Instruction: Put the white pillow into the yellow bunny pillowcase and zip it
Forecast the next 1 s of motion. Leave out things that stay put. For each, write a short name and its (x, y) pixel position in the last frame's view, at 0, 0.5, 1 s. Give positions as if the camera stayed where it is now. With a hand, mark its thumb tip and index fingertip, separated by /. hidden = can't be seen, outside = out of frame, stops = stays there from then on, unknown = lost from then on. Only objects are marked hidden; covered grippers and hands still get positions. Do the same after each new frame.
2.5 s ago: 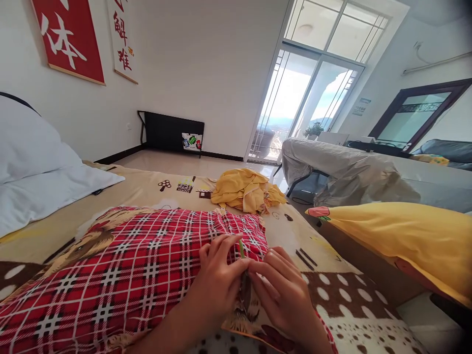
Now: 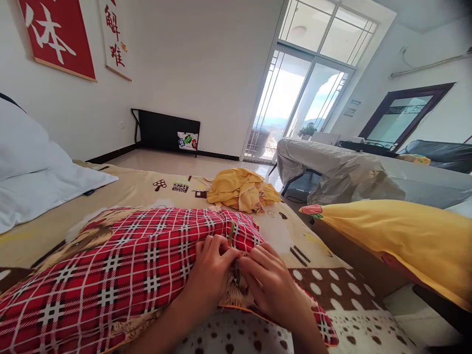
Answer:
right hand: (244, 267)/(243, 277) (241, 283)/(245, 298) (242, 291)/(249, 300)

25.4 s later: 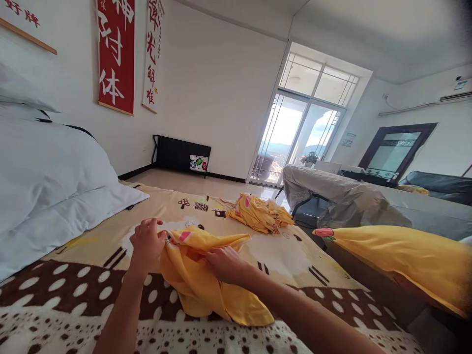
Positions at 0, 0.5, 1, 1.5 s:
yellow bunny pillowcase: (206, 275) (207, 277) (201, 285) (202, 281)
left hand: (165, 230)/(165, 226) (209, 236)/(208, 264) (193, 250)/(192, 263) (184, 247)/(181, 253)
right hand: (210, 267)/(211, 268) (221, 243)/(221, 252) (212, 252)/(203, 241) (211, 218)/(212, 222)

